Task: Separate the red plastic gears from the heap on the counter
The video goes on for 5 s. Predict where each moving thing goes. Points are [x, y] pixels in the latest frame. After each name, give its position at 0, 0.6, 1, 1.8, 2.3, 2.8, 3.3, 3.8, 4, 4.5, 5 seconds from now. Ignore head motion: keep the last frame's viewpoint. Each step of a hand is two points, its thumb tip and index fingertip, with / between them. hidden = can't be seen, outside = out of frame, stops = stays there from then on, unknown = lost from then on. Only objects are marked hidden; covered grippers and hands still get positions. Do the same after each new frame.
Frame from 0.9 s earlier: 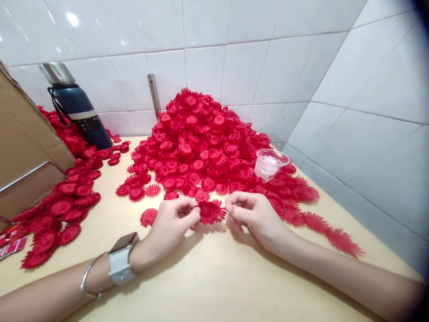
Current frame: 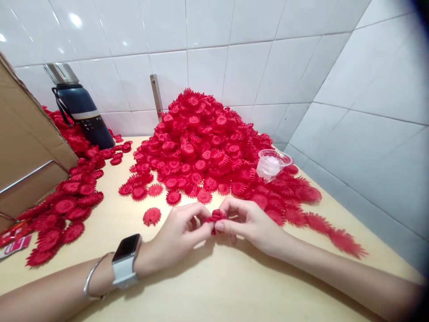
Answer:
stack of red gear-shaped pieces: [217, 220] [214, 219] [196, 204] [196, 212] [191, 208] [198, 219] [195, 215] [191, 208] [194, 213] stops
red gear-shaped piece: hidden hidden [228, 202] [215, 216] [218, 212] [222, 223] [219, 220] [210, 210] [221, 214] [216, 218] [213, 211]
left hand: [211, 223]/[213, 230] [207, 214]/[209, 223] [200, 208]/[197, 205] [212, 219]/[216, 215] [209, 210]/[208, 211] [218, 225]/[222, 226] [208, 221]/[213, 225] [207, 208]/[207, 213] [209, 215]/[210, 219] [210, 218]/[213, 222] [208, 215]/[211, 217]
right hand: [212, 224]/[225, 223] [222, 219]/[232, 220] [220, 209]/[236, 211] [218, 217]/[220, 232] [218, 211]/[228, 231] [216, 220]/[234, 239] [218, 218]/[234, 237] [226, 196]/[252, 210] [217, 220]/[222, 220] [219, 217]/[212, 221] [220, 214]/[221, 209]

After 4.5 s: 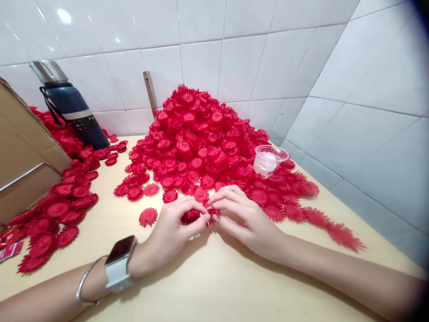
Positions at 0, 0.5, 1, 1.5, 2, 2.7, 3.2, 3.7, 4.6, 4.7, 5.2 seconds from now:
right hand: [215, 216]/[208, 220] [217, 213]/[217, 208] [214, 215]/[217, 228] [213, 214]/[220, 231] [211, 220]/[215, 232] [217, 213]/[221, 232] [212, 219]/[219, 229] [214, 215]/[213, 227] [213, 221]/[211, 223] [215, 220]/[212, 224] [212, 227]/[221, 227]

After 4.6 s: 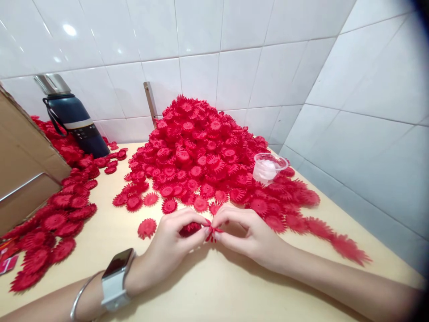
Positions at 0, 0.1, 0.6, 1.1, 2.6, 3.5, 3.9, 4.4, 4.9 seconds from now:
stack of red gear-shaped pieces: [191, 229] [191, 229] [195, 235] [177, 212] [211, 224] [206, 225] [173, 202] [204, 220] [209, 224]
red gear-shaped piece: [212, 232] [213, 232] [216, 231] [217, 212] [216, 236] stops
left hand: [205, 231]/[212, 234] [206, 231]/[213, 232] [208, 236]/[216, 239] [191, 209]/[194, 210] [208, 236]/[224, 204] [212, 230]/[221, 217] [183, 205]/[188, 198] [208, 231]/[209, 195] [213, 239]/[219, 202]
right hand: [214, 234]/[212, 236] [216, 233]/[212, 237] [213, 241]/[222, 240] [219, 214]/[228, 221] [214, 228]/[214, 231] [216, 233]/[219, 240] [221, 222]/[226, 227] [212, 232]/[208, 230] [210, 231]/[211, 236]

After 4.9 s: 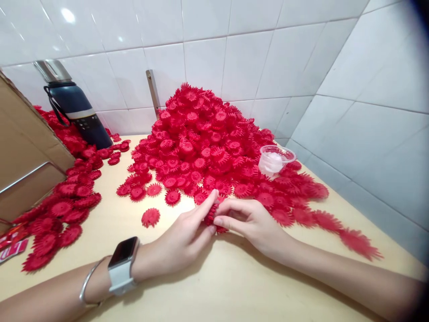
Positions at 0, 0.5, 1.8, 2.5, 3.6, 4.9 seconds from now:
stack of red gear-shaped pieces: [212, 214] [212, 214] [202, 213] [193, 207] [204, 214] [213, 217]
left hand: [216, 228]/[223, 193] [217, 230]/[223, 194] [204, 216]/[217, 201] [193, 206]/[205, 199] [210, 217]/[218, 201] [216, 230]/[225, 196]
right hand: [214, 220]/[214, 225] [214, 219]/[214, 224] [219, 208]/[221, 222] [225, 203]/[231, 213] [217, 218]/[218, 225] [213, 221]/[217, 230]

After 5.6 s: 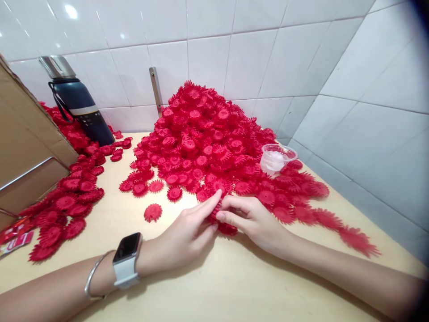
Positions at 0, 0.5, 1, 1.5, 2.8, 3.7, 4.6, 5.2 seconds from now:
stack of red gear-shaped pieces: [215, 213] [216, 213] [216, 213] [216, 214] [207, 207] [215, 212] [215, 213] [218, 216]
left hand: [219, 226]/[230, 191] [222, 230]/[227, 193] [224, 230]/[228, 194] [226, 232]/[230, 195] [216, 216]/[218, 190] [219, 226]/[226, 193] [221, 223]/[230, 195] [215, 214]/[230, 202]
right hand: [215, 215]/[223, 226] [217, 212]/[219, 219] [216, 213]/[221, 218] [217, 213]/[220, 219] [217, 216]/[213, 215] [218, 209]/[219, 217] [217, 211]/[220, 221] [224, 220]/[231, 223]

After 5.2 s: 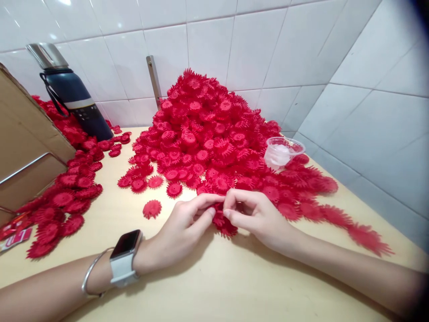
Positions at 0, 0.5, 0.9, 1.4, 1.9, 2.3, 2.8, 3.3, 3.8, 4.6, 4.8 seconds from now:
stack of red gear-shaped pieces: [219, 213] [217, 211] [212, 209] [210, 203] [216, 206] [217, 206] [218, 206] [215, 211] stops
left hand: [215, 211]/[232, 198] [210, 208]/[227, 199] [203, 206]/[219, 199] [201, 201]/[214, 194] [210, 209]/[221, 201] [211, 212]/[223, 202] [219, 213]/[222, 209] [208, 212]/[212, 214] [206, 207]/[219, 209] [206, 211]/[222, 216] [204, 211]/[220, 216]
right hand: [226, 217]/[232, 221] [229, 217]/[236, 220] [230, 213]/[237, 217] [224, 200]/[230, 216] [217, 211]/[227, 220] [220, 212]/[225, 222] [223, 213]/[229, 227] [235, 206]/[241, 214] [225, 207]/[231, 218] [239, 205]/[244, 212] [238, 203]/[244, 210]

